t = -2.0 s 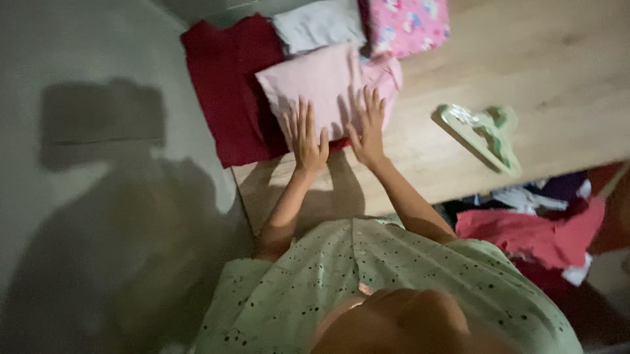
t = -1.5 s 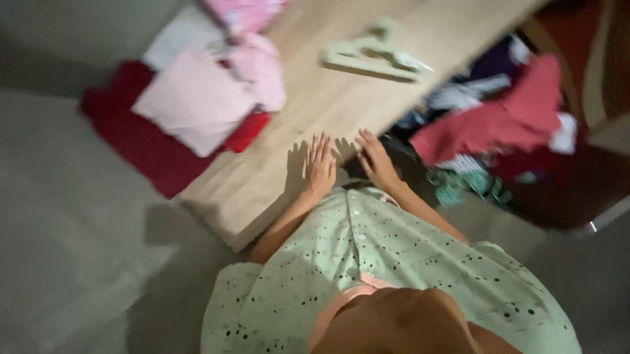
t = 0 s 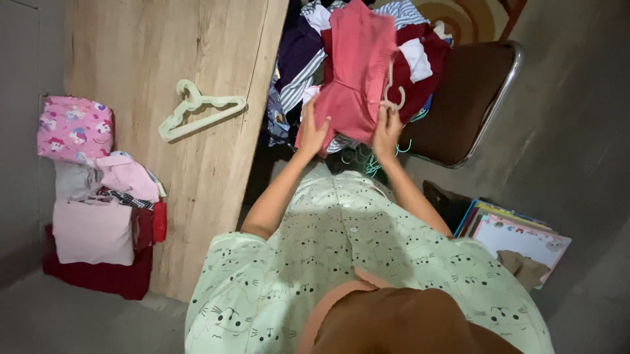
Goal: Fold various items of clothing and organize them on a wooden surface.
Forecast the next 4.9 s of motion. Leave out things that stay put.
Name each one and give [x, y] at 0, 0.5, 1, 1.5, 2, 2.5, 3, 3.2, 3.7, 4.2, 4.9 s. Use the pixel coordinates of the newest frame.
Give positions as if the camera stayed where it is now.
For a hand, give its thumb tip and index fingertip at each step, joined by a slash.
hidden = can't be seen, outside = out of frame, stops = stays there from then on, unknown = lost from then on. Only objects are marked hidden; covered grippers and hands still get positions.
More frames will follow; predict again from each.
coral pink pants: [356, 77] [305, 138] [228, 172] [172, 197] [190, 183] [213, 168] [216, 174] [216, 174] [216, 174] [216, 174] [215, 156]
cream plastic hanger: [390, 87] [340, 167] [227, 188] [154, 223] [167, 200] [182, 116] [186, 123] [191, 119] [198, 120] [187, 109] [187, 109]
left hand: [330, 118]/[316, 93] [332, 153]/[317, 126] [280, 165]/[258, 154] [196, 201]/[182, 202] [176, 194]/[177, 190] [222, 152]/[218, 148] [225, 137]/[195, 114] [216, 129]/[198, 101] [215, 128]/[208, 106] [214, 136]/[200, 134] [220, 152]/[211, 144]
right hand: [383, 107]/[378, 104] [378, 167]/[372, 163] [277, 165]/[278, 166] [214, 188]/[193, 193] [237, 164]/[225, 164] [231, 102]/[229, 105] [229, 98]/[232, 98] [229, 104]/[226, 94] [248, 117]/[224, 89] [238, 124]/[221, 109] [233, 156]/[222, 146]

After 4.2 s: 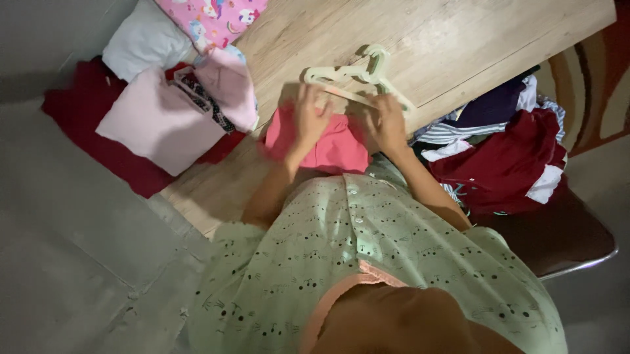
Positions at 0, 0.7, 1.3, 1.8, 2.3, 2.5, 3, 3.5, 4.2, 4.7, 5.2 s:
coral pink pants: [323, 142] [335, 128] [359, 144] [356, 135] [350, 140] [347, 138] [348, 134] [355, 133] [324, 139] [425, 104] [327, 167]
left hand: [331, 100]/[323, 88] [324, 117]/[322, 103] [338, 140]/[341, 125] [347, 136]/[342, 121] [351, 141]/[332, 125] [329, 136]/[330, 138] [339, 139]/[325, 120] [350, 151]/[345, 129] [336, 127]/[348, 132] [290, 133]/[284, 126] [356, 146]/[357, 138]
right hand: [366, 115]/[371, 94] [353, 146]/[353, 130] [371, 127]/[364, 116] [372, 111]/[363, 107] [369, 121]/[356, 111] [353, 134]/[348, 116] [368, 122]/[357, 113] [375, 118]/[364, 110] [350, 149]/[351, 132] [558, 51]/[574, 22] [353, 169]/[345, 124]

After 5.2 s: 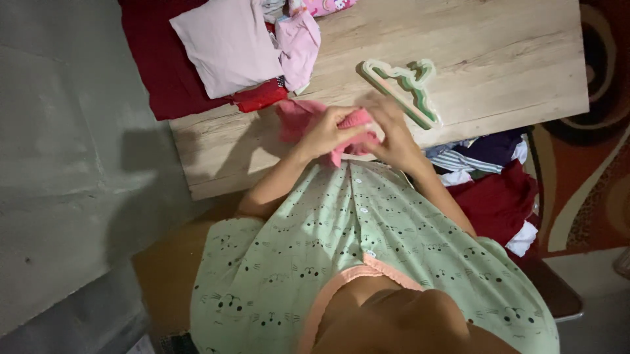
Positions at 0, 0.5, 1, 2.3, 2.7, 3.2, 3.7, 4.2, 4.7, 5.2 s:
coral pink pants: [340, 130] [350, 127] [357, 125] [359, 127] [345, 116] [398, 105] [340, 100] [359, 95] [368, 121] [357, 145]
left hand: [364, 128]/[366, 124] [336, 114]/[339, 95] [337, 122]/[340, 110] [352, 131]/[346, 117] [341, 110]/[355, 101] [297, 94]/[299, 99] [360, 173]/[374, 117] [331, 123]/[324, 93] [321, 137]/[314, 140] [271, 174]/[266, 166]
right hand: [357, 146]/[367, 99] [358, 136]/[362, 116] [369, 120]/[361, 108] [383, 121]/[371, 108] [385, 108]/[381, 95] [520, 88]/[538, 83] [348, 165]/[344, 150] [400, 116]/[406, 112] [447, 94]/[455, 97] [446, 157]/[456, 143]

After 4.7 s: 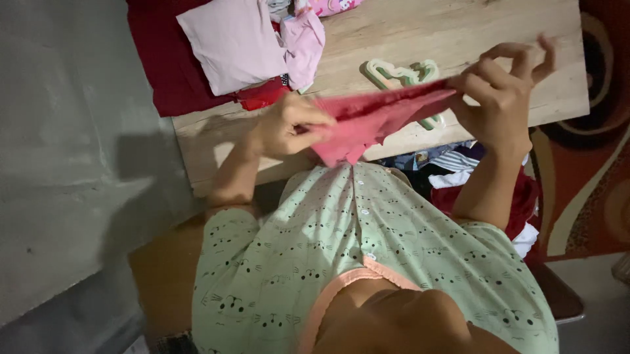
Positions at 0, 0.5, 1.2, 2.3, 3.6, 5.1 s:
coral pink pants: [372, 118] [363, 143] [345, 140] [347, 115] [341, 127] [274, 30]
left hand: [325, 133]/[318, 137] [276, 169]/[270, 161] [345, 144]/[330, 134] [314, 185]/[317, 183] [328, 146]/[318, 142] [250, 34]/outside
right hand: [453, 92]/[461, 95] [451, 155]/[461, 141] [348, 172]/[347, 146] [414, 154]/[403, 141] [352, 136]/[359, 139] [274, 31]/outside

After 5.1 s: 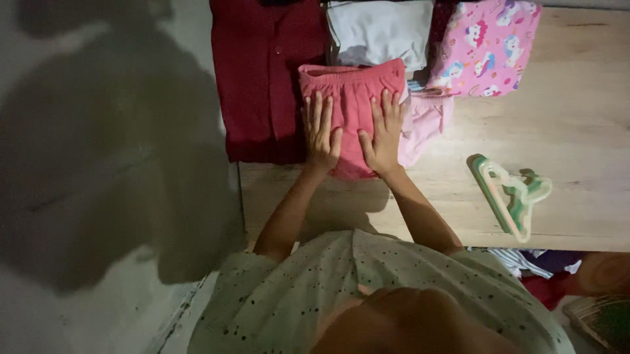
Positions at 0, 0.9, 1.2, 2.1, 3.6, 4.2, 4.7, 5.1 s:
maroon garment with white cuffs: [553, 287] [553, 287] [553, 287] outside outside [486, 227] [466, 225] [458, 232]
teal plastic hanger: hidden hidden hidden hidden outside [520, 256] [600, 252] [557, 237]
left hand: [336, 127]/[327, 97] [345, 150]/[336, 126] [424, 244]/[433, 232] [510, 317]/[521, 312] [523, 328]/[540, 323] [418, 229]/[418, 223] [445, 243]/[458, 239] [446, 209]/[445, 203]
right hand: [358, 129]/[373, 97] [395, 166]/[398, 147] [445, 257]/[453, 245] [481, 300]/[477, 296] outside [512, 257]/[509, 251] [543, 245]/[541, 245] [541, 243]/[531, 239]

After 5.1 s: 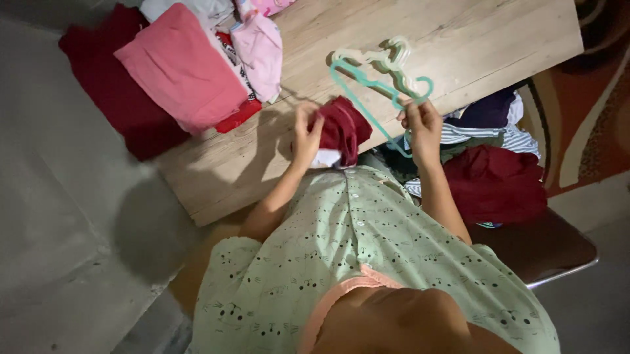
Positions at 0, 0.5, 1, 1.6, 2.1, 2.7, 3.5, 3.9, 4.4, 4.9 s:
maroon garment with white cuffs: [337, 133] [324, 143] [324, 143] [330, 132] [333, 133] [302, 139] [297, 133] [300, 143] [299, 142] [307, 148]
teal plastic hanger: [382, 98] [353, 110] [359, 85] [377, 80] stops
left hand: [323, 115]/[318, 109] [349, 127]/[349, 97] [345, 110]/[358, 71] [325, 125]/[322, 109] [313, 138]/[301, 129] [294, 132]/[296, 118] [289, 141]/[304, 119] [313, 144]/[301, 125] [285, 124]/[288, 130] [297, 138]/[300, 116]
right hand: [413, 103]/[405, 103] [364, 131]/[384, 98] [367, 120]/[384, 85] [353, 155]/[351, 125] [364, 131]/[354, 118] [316, 161]/[318, 141] [312, 147]/[316, 107] [321, 138]/[314, 110] [331, 130]/[329, 117] [327, 152]/[323, 116]

